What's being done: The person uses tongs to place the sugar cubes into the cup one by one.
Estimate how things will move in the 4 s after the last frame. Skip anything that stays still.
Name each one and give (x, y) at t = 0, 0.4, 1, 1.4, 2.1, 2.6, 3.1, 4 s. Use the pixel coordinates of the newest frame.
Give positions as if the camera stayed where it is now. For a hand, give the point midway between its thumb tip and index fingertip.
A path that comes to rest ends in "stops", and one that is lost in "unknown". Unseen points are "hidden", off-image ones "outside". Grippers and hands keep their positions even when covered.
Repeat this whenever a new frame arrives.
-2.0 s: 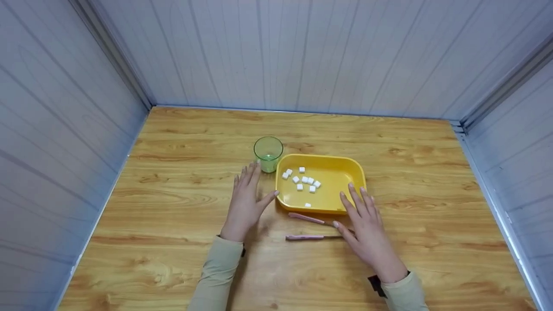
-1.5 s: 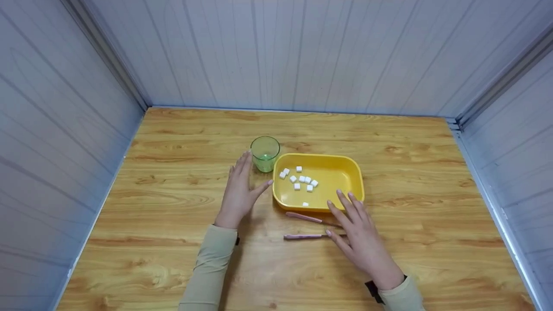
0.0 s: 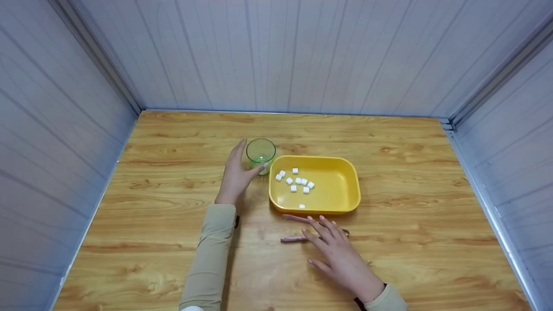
right hand: (302, 245) (300, 245) (297, 240) (296, 238) (298, 232) (300, 229) (303, 226) (303, 224)

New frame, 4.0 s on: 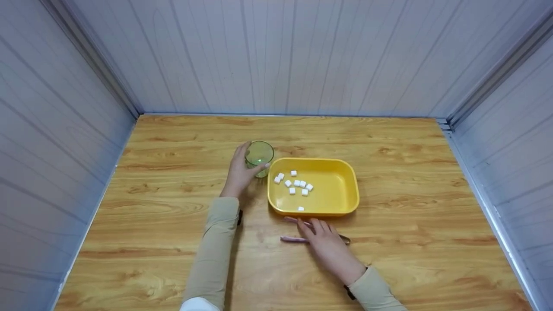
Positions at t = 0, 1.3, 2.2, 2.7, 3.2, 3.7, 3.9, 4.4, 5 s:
pink-tipped metal tongs: (315, 232) (316, 233) (319, 237) (321, 237) (323, 236) (329, 228) (332, 223) (341, 211) (345, 203)
right hand: (303, 227) (304, 229) (310, 232) (309, 234) (313, 232) (320, 225) (323, 221) (330, 208) (333, 200)

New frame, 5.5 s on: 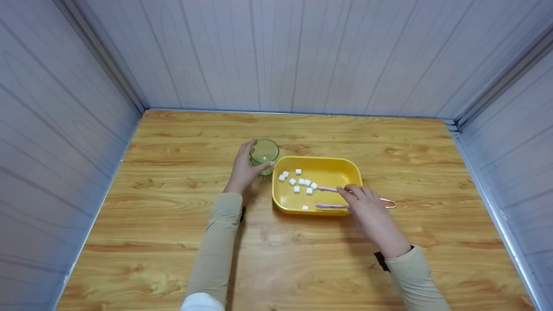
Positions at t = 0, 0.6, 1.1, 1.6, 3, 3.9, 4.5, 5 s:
pink-tipped metal tongs: (352, 200) (352, 194) (352, 190) (349, 187) (341, 185) (337, 183) stops
right hand: (340, 195) (340, 191) (340, 189) (336, 187) (328, 184) (326, 183) stops

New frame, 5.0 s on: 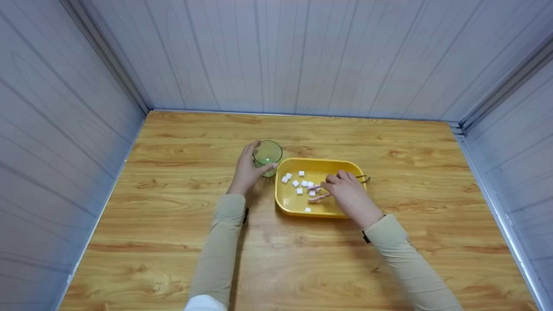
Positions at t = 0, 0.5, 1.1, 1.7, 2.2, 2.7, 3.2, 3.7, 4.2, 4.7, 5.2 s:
pink-tipped metal tongs: (339, 186) (340, 187) (341, 188) (341, 189) (341, 189) (341, 189) (342, 188) (343, 179) (341, 169) (329, 154) (320, 147)
white sugar cube: (312, 193) (313, 194) (313, 196) (313, 196) (313, 196) (313, 197) (314, 195) (314, 185) (310, 173) (297, 161) (289, 153)
right hand: (326, 187) (329, 188) (329, 189) (330, 190) (331, 189) (330, 190) (331, 188) (332, 181) (327, 170) (316, 157) (308, 149)

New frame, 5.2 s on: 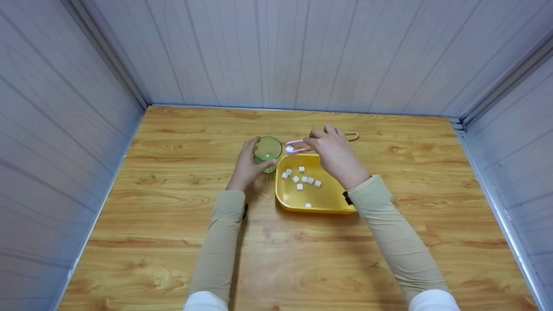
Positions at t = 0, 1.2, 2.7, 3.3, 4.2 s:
pink-tipped metal tongs: (321, 143) (305, 145) (305, 148) (305, 148) (317, 151)
white sugar cube: (289, 149) (275, 150) (275, 152) (269, 155) (269, 155)
right hand: (308, 145) (292, 146) (292, 149) (292, 148) (307, 150)

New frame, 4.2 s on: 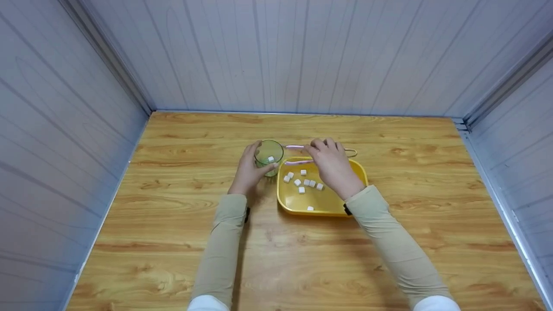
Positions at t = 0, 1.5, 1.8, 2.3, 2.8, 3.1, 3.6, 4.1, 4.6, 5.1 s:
pink-tipped metal tongs: (318, 154) (339, 170) (341, 173) (344, 177) (347, 180) stops
right hand: (308, 153) (330, 169) (332, 172) (333, 176) (336, 179) stops

